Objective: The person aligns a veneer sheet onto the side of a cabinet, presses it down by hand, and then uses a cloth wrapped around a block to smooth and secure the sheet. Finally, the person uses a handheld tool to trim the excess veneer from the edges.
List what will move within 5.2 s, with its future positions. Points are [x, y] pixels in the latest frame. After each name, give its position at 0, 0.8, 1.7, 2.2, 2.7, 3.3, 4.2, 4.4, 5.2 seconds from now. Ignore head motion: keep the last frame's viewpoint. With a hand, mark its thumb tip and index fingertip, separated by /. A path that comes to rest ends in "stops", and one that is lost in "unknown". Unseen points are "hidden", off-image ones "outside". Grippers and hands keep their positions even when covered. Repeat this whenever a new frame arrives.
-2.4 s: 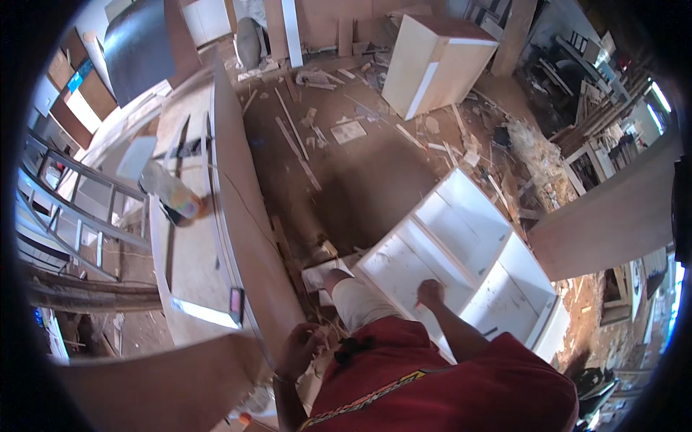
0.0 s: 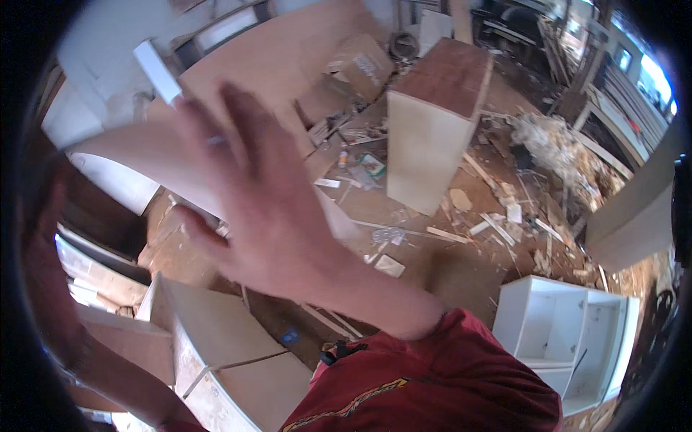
pale wood-grain veneer sheet: [178, 167] [405, 124] [505, 75] [489, 31] [479, 31] [471, 41] stops
right hand: [198, 213]/[199, 120] [490, 146]/[489, 136] [553, 58]/[551, 53] [508, 7]/[505, 2] outside outside outside outside outside

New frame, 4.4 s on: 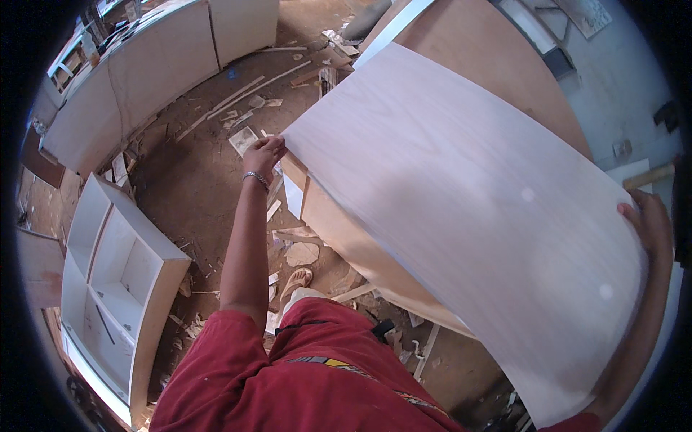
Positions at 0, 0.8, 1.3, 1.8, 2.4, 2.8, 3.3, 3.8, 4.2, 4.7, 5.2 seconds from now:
pale wood-grain veneer sheet: [470, 211] [467, 215] [465, 209] [482, 227] [495, 274] [502, 288] [490, 279] [472, 260] [466, 258] [452, 245] [393, 235]
left hand: [279, 137]/[278, 138] [280, 135]/[279, 136] [312, 166]/[307, 169] [372, 223]/[367, 228] [419, 277]/[411, 277] [449, 302]/[440, 305] [448, 305]/[441, 309] [447, 304]/[440, 310] [450, 306]/[443, 311] [490, 237]/[493, 214] [421, 108]/[420, 86]
right hand: [627, 208]/[634, 195] [610, 219]/[620, 210] [596, 229]/[607, 219] [581, 226]/[592, 216] [565, 236]/[576, 224] [558, 233]/[567, 225] [536, 221]/[545, 210] [512, 224]/[514, 224] [512, 234]/[520, 225] [498, 262]/[510, 250] [500, 267]/[511, 260]

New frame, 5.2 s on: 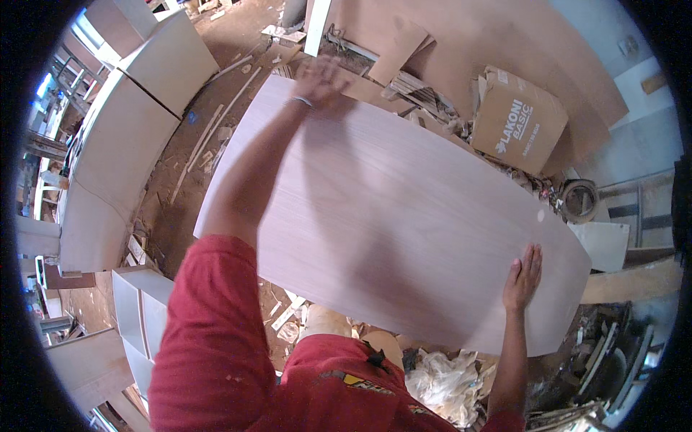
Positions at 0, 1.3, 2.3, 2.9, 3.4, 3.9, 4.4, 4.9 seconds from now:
left hand: [343, 87]/[333, 59] [382, 262]/[393, 225] [554, 237]/[563, 223] [521, 184]/[530, 160] [387, 101]/[375, 69] [283, 91]/[266, 66] [221, 219]/[201, 190] [412, 319]/[415, 281]
right hand: [516, 257]/[532, 242] [488, 316]/[510, 311] [527, 324]/[543, 318] [515, 324]/[538, 317] [522, 332]/[538, 325] [526, 331]/[542, 326] [522, 333]/[536, 326] [438, 324]/[467, 305]

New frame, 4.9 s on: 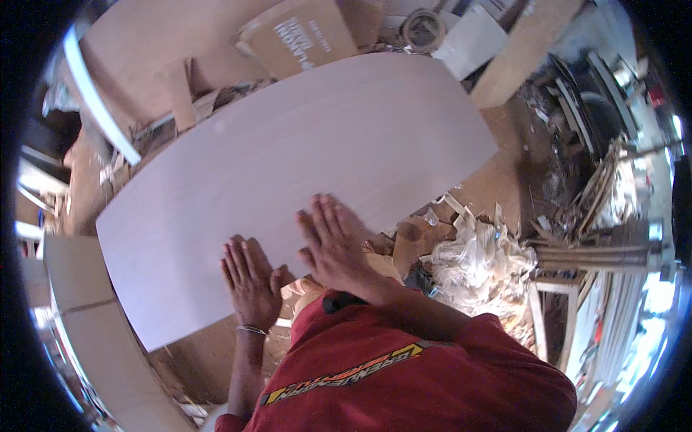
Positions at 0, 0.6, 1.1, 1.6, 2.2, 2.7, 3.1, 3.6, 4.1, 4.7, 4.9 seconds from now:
left hand: [278, 269]/[243, 243] [366, 253]/[323, 226] [291, 331]/[296, 309] [196, 421]/[200, 405] unknown
right hand: [301, 252]/[304, 213] [354, 94]/[368, 72] [191, 302]/[166, 278] [127, 337]/[114, 327] [147, 394]/[146, 387] [136, 408]/[136, 402] [128, 393]/[127, 387] outside outside outside outside

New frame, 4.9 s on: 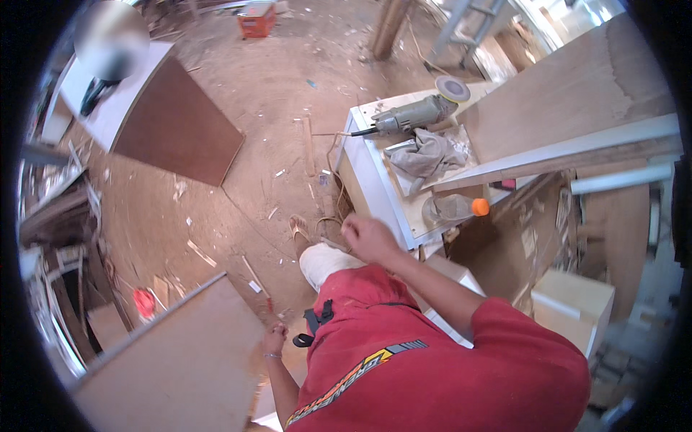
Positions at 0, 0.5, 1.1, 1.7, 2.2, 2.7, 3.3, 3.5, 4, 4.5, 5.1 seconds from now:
beige-grey cloth rag: [425, 156] [428, 151] outside outside outside outside outside outside outside hidden outside
left hand: [282, 325]/[285, 330] [215, 208]/[216, 213] [244, 52]/[250, 57] outside/[224, 6] outside outside outside outside outside outside outside
right hand: [345, 233]/[347, 231] [422, 174]/[427, 173] outside outside outside outside outside outside outside outside outside

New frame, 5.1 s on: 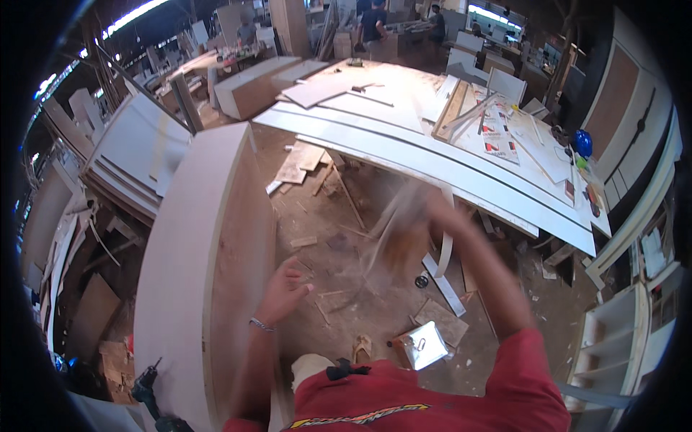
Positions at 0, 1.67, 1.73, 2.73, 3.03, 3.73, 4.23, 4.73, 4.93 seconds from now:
beige-grey cloth rag: [398, 221] [294, 262] [300, 259] [297, 222] [266, 200] [223, 238] [190, 333] [123, 274] [115, 269]
small white-faced wooden block: hidden [331, 221] [331, 221] [311, 198] [285, 157] [245, 201] [197, 235] [185, 234] [185, 234]
left hand: [309, 286]/[298, 260] [288, 261]/[288, 267] [292, 259]/[293, 265] [287, 223]/[289, 229] [256, 200]/[259, 206] [183, 237]/[177, 250] [150, 329]/[150, 329] [97, 279]/[91, 279] [83, 287]/[79, 290]
right hand: [427, 202]/[421, 198] [370, 240]/[368, 239] [365, 241]/[364, 239] [321, 191]/[309, 207] [294, 153]/[290, 160] [245, 204]/[231, 214] [192, 235]/[186, 231] [101, 241]/[96, 242] [94, 227]/[91, 225]

